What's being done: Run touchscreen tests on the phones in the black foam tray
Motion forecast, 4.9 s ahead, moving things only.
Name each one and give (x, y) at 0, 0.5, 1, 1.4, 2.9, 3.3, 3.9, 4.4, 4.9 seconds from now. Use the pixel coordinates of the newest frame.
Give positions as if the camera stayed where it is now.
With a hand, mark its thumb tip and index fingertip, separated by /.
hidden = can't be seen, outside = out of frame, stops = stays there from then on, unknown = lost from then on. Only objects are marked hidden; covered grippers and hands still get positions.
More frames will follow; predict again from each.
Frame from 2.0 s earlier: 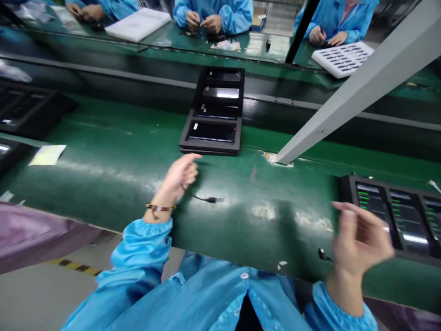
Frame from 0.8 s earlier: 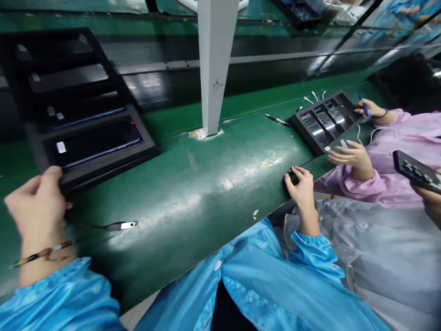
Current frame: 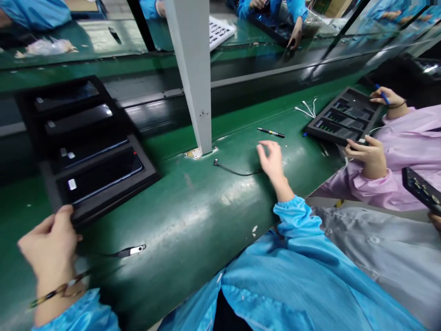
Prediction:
black foam tray holding four phones: (86, 145) (90, 150) (130, 185) (130, 185) (192, 196) (215, 185) (207, 186) (195, 187) (195, 187)
short black USB adapter cable: (115, 255) (115, 255) (191, 258) (230, 225) (259, 156) stops
short black USB adapter cable: (241, 174) (241, 174) (241, 174) (239, 174) (246, 157) stops
left hand: (79, 210)/(79, 215) (122, 190)/(121, 202) (186, 239)/(186, 247) (218, 170)/(219, 174) (79, 271)/(84, 271) unknown

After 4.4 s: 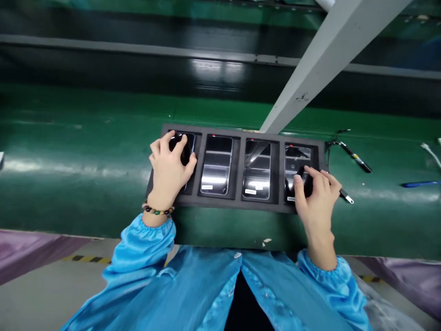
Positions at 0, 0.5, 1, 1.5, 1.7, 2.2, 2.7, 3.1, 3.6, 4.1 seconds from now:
left hand: (194, 156)/(190, 137) (226, 159)/(223, 138) (231, 158)/(231, 139) (213, 171)/(216, 153) (198, 168)/(202, 151) (189, 161)/(188, 142) (183, 166)/(183, 153) (178, 165)/(180, 152) (204, 178)/(207, 163) (209, 186)/(212, 181)
right hand: (295, 179)/(303, 169) (266, 184)/(274, 170) (256, 183)/(266, 169) (303, 181)/(300, 166) (272, 187)/(265, 171) (312, 175)/(306, 159) (315, 177)/(305, 162) (317, 179)/(306, 164) (282, 185)/(272, 173) (287, 190)/(273, 185)

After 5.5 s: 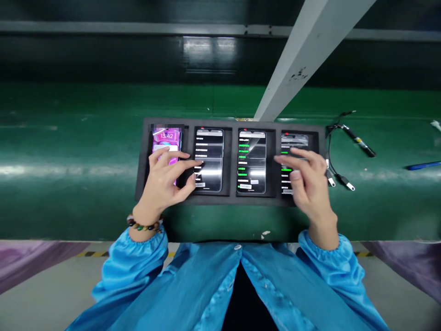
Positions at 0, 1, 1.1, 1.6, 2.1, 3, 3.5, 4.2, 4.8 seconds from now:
left hand: (195, 175)/(201, 164) (194, 176)/(202, 164) (193, 176)/(201, 164) (189, 172)/(194, 160) (161, 167)/(166, 156) (166, 176)/(156, 151) (156, 148)/(148, 125) (153, 162)/(158, 151) (153, 163)/(157, 153)
right hand: (291, 171)/(279, 158) (277, 177)/(264, 170) (299, 173)/(284, 164) (276, 165)/(262, 155) (228, 179)/(212, 167) (220, 184)/(205, 177) (220, 181)/(207, 172) (221, 178)/(209, 167) (219, 179)/(209, 171)

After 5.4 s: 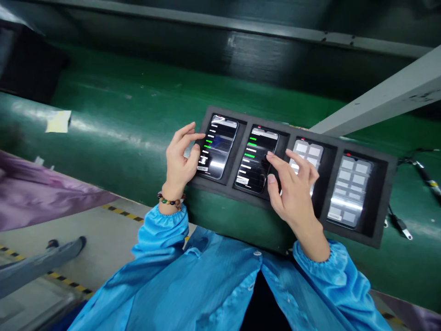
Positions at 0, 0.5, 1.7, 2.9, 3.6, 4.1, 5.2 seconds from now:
left hand: (199, 144)/(205, 137) (204, 152)/(213, 149) (206, 148)/(211, 152) (203, 153)/(209, 148) (204, 150)/(208, 137) (201, 153)/(203, 132) (205, 167)/(208, 149)
right hand: (271, 176)/(264, 157) (272, 180)/(264, 162) (271, 181)/(260, 168) (273, 182)/(262, 171) (281, 181)/(273, 166) (387, 198)/(393, 173) (257, 162)/(246, 149)

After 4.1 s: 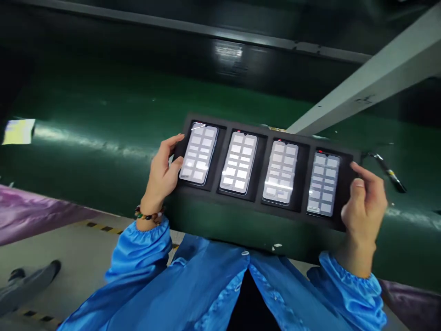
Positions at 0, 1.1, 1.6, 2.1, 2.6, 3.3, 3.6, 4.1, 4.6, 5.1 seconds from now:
left hand: (184, 158)/(185, 137) (189, 172)/(192, 153) (182, 189)/(189, 183) (183, 189)/(188, 181) (199, 196)/(208, 189) (194, 196)/(202, 188) (198, 197)/(207, 187) (200, 193)/(211, 181) (204, 171)/(214, 157) (211, 150)/(219, 136)
right hand: (357, 190)/(360, 166) (240, 164)/(229, 151) (237, 199)/(221, 193) (237, 202)/(220, 194) (260, 207)/(244, 198) (252, 204)/(237, 193) (264, 203)/(249, 191) (263, 191)/(248, 175) (263, 171)/(251, 155) (264, 157)/(253, 139)

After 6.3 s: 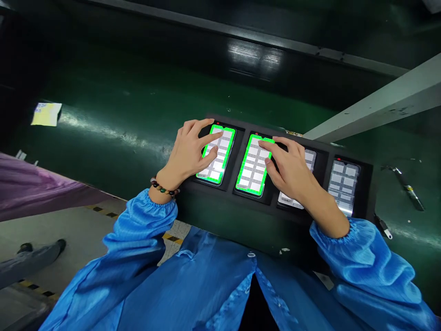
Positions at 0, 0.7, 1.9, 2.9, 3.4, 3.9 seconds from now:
left hand: (217, 147)/(223, 137) (205, 184)/(213, 174) (200, 176)/(204, 161) (221, 171)/(225, 156) (205, 173)/(209, 161) (214, 165)/(216, 151)
right hand: (268, 160)/(257, 144) (262, 202)/(246, 189) (260, 186)/(245, 165) (275, 179)/(264, 162) (257, 178)/(244, 164) (260, 171)/(248, 156)

